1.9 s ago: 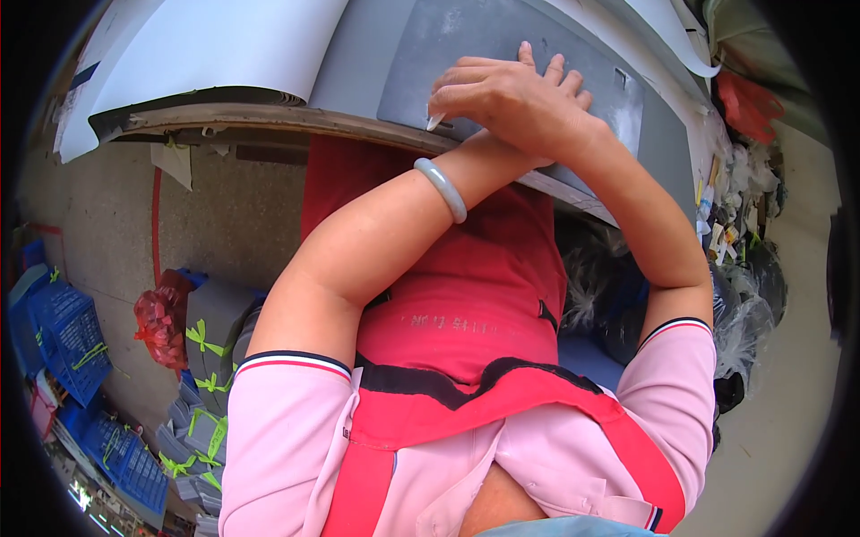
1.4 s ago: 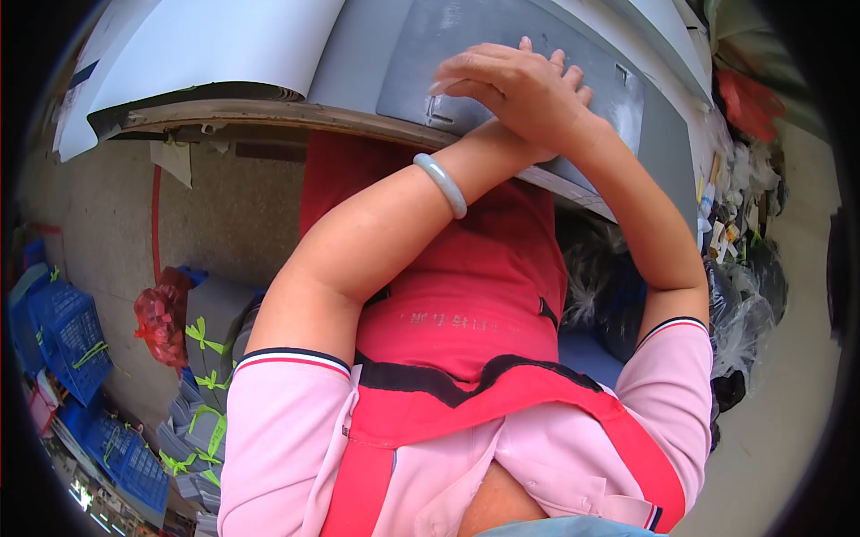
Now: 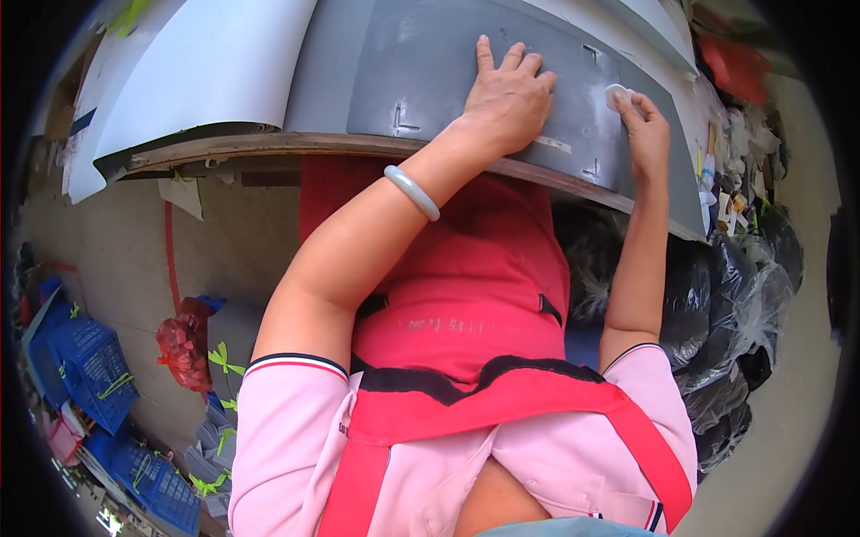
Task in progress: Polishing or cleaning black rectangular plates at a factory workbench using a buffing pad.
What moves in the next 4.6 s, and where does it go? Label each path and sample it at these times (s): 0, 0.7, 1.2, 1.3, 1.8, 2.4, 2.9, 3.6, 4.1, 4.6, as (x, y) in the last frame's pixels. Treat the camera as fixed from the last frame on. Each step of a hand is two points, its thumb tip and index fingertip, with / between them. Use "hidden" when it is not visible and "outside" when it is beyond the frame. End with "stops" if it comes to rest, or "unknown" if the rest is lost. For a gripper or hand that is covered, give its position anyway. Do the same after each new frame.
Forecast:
dark gray slotted template plate: (460, 70) (537, 35) (531, 41) (529, 43) (528, 47) (550, 40) (552, 46) (556, 64) (539, 67) (504, 78)
small white chalk disc: (615, 95) (635, 84) (627, 83) (626, 83) (623, 85) (644, 87) (663, 130) (659, 138) (648, 120) (611, 101)
gray sheet with white backing: (324, 70) (324, 70) (324, 70) (324, 70) (324, 70) (324, 70) (353, 112) (209, 36) (228, 41) (228, 41)
left hand: (545, 97)/(545, 76) (481, 147)/(486, 129) (474, 133)/(478, 129) (470, 133)/(473, 130) (472, 140)/(475, 133) (553, 156)/(576, 152) (636, 140)/(643, 127) (65, 116)/(65, 114) (86, 125)/(71, 128) (416, 141)/(415, 118)
right hand: (619, 94)/(618, 95) (637, 88)/(628, 85) (631, 89)/(621, 86) (631, 90)/(622, 87) (628, 91)/(622, 92) (650, 92)/(637, 88) (668, 136)/(659, 127) (662, 142)/(645, 121) (649, 121)/(638, 115) (611, 102)/(609, 109)

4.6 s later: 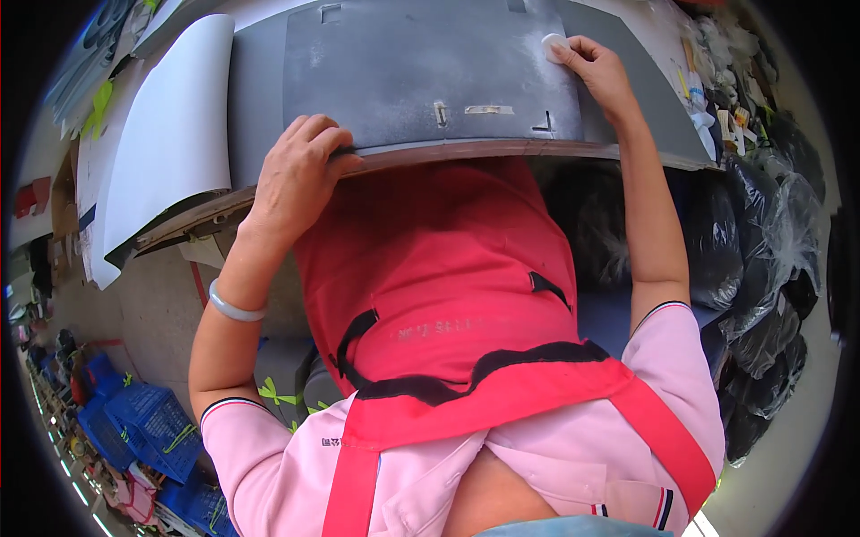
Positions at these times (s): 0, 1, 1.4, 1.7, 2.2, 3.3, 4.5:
dark gray slotted template plate: (430, 64) (427, 67) (427, 69) (407, 60) (378, 76) stops
small white chalk disc: (554, 46) (542, 45) (543, 46) (550, 47) (551, 113) (565, 114) outside
left hand: (355, 158)/(347, 137) (347, 157)/(339, 147) (355, 153)/(341, 144) (474, 89)/(463, 84) (474, 75)/(476, 53) (472, 75)/(476, 51) (476, 82)/(477, 56)
right hand: (553, 47)/(556, 55) (544, 48)/(551, 54) (547, 48)/(557, 55) (547, 48)/(554, 55) (554, 116)/(548, 112) (563, 114)/(563, 107) outside

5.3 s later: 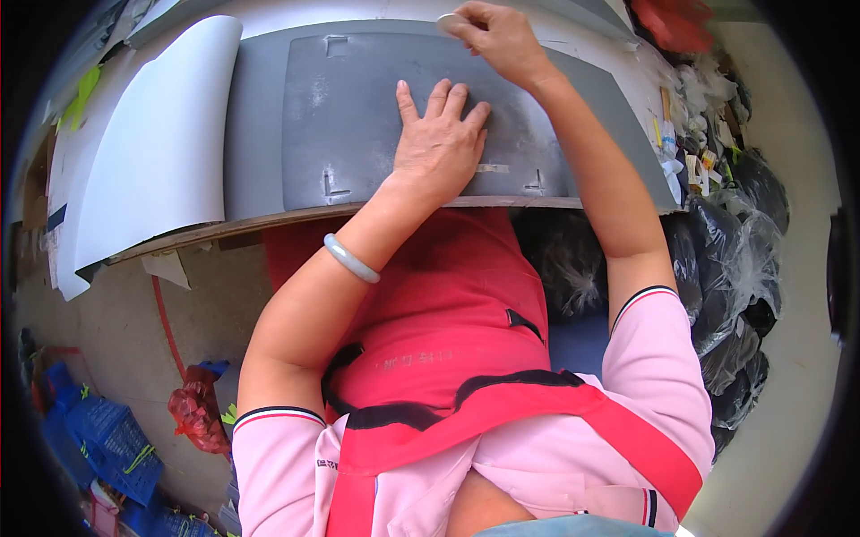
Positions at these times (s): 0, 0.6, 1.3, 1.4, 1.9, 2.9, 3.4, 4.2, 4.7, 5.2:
dark gray slotted template plate: (390, 118) (390, 118) (390, 118) (390, 118) (390, 118) (405, 102) (440, 86) (438, 73) (439, 68) (457, 80)
small white chalk disc: (451, 23) (338, 32) (351, 98) (351, 147) (338, 171) (565, 94) (574, 78) (559, 73) (598, 101) (589, 113)
gray sheet with white backing: (255, 128) (255, 128) (255, 128) (255, 128) (255, 128) (255, 128) (255, 128) (255, 128) (291, 187) (222, 62)
left hand: (478, 131)/(482, 104) (486, 131)/(482, 101) (489, 127)/(488, 95) (488, 129)/(486, 97) (486, 129)/(483, 102) (480, 126)/(479, 102) (517, 235)/(534, 225) (427, 185)/(443, 170) (553, 136)/(561, 105) unknown
right hand: (455, 25)/(458, 26) (339, 31)/(353, 30) (344, 86)/(351, 85) (342, 133)/(350, 127) (342, 172)/(343, 158) (560, 92)/(560, 94) (572, 84)/(562, 85) (565, 77)/(553, 78) (601, 109)/(590, 101) (591, 114)/(565, 96)

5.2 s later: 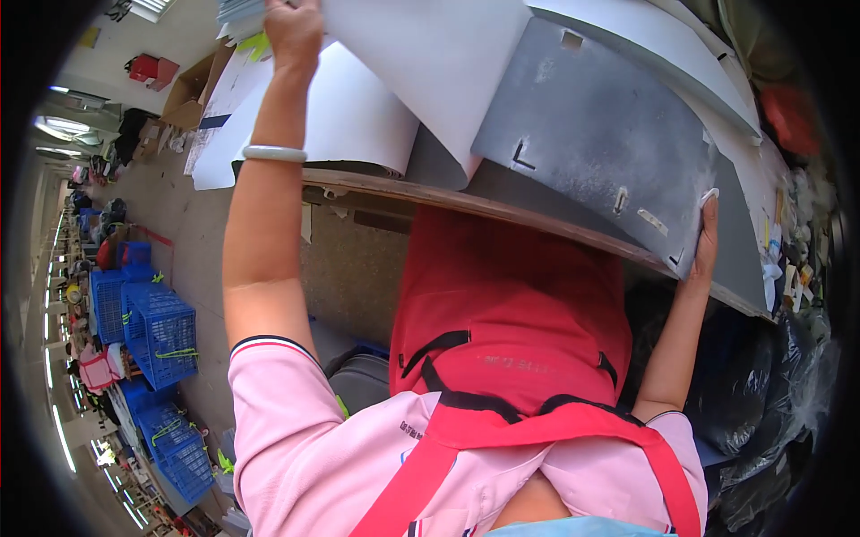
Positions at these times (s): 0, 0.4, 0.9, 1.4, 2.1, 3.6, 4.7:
dark gray slotted template plate: (611, 141) (598, 155) (586, 155) (586, 160) (588, 162) (566, 146) (557, 149)
small white chalk disc: (709, 196) (697, 190) (677, 170) (676, 172) (679, 173) (681, 174) (669, 238)
gray sheet with white backing: (423, 60) (345, 106) (371, 100) stops
left hand: outside (232, 154)/(228, 157) (431, 154)/(432, 138) (507, 203)/(510, 188) (510, 204)/(517, 192) (624, 190)/(618, 184) (618, 181)/(627, 165)
right hand: (711, 197)/(694, 177) (697, 190)/(687, 179) (677, 169)/(675, 175) (673, 175)/(672, 179) (676, 178)/(677, 181) (679, 173)/(682, 179) (665, 235)/(669, 230)

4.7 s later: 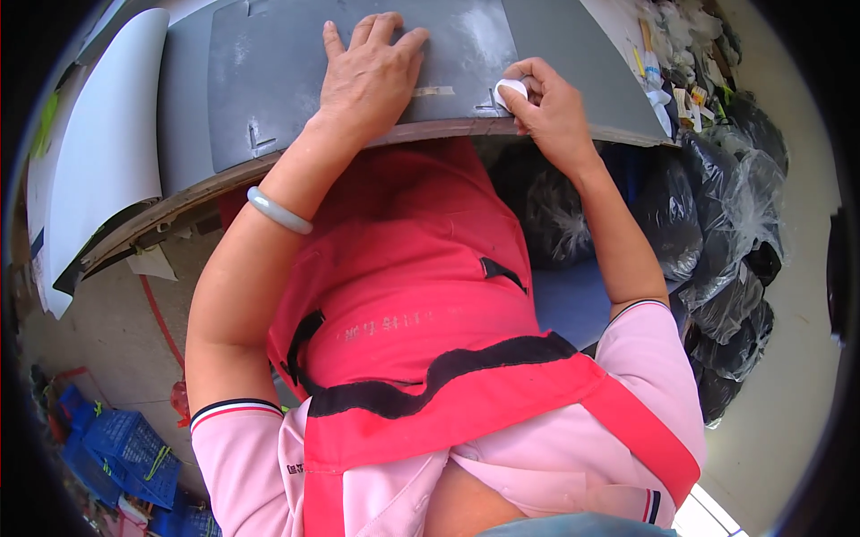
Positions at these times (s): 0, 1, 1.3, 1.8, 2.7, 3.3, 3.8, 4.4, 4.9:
dark gray slotted template plate: (309, 64) (309, 64) (309, 64) (309, 64) (309, 64) (309, 64) (309, 64) (309, 64) (361, 18)
small white chalk disc: (509, 93) outside outside outside outside (272, 84) (269, 129) (282, 116) (497, 14)
left hand: (414, 53)/(420, 31) (415, 62)/(419, 36) (417, 60)/(419, 34) (419, 61)/(422, 34) (430, 61)/(424, 28) (431, 58)/(428, 34) (434, 59)/(427, 32) (436, 50)/(430, 22) (421, 62)/(419, 38)
right hand: (503, 90)/(506, 83) outside outside outside outside (262, 74)/(269, 70) (272, 130)/(281, 120) (285, 113)/(298, 98) (494, 12)/(499, 21)

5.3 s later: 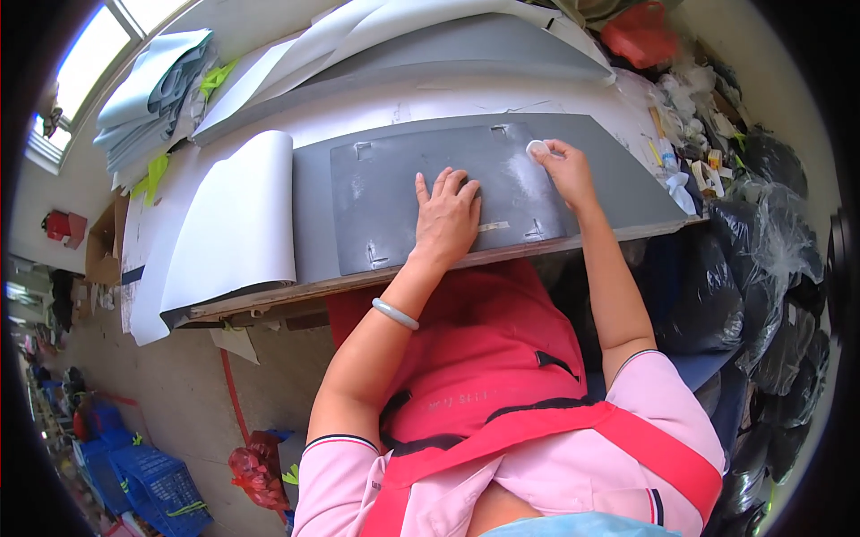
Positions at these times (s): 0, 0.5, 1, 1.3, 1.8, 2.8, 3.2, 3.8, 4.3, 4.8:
dark gray slotted template plate: (423, 164) (445, 139) (446, 143) (454, 138) (446, 174) (489, 161) (441, 184) (442, 196) stops
small white chalk disc: (537, 149) (535, 126) (532, 132) (547, 125) (568, 157) (583, 153) (523, 147) (527, 152) stops
gray sheet with white backing: (314, 212) (314, 212) (314, 212) (314, 212) (320, 276) (243, 226) (259, 214) stops
right hand: (534, 147)/(536, 151) (533, 129)/(527, 132) (531, 133)/(526, 133) (542, 124)/(536, 124) (570, 160)/(562, 155) (583, 154)/(570, 150) (527, 148)/(526, 151) (527, 154)/(531, 160) stops

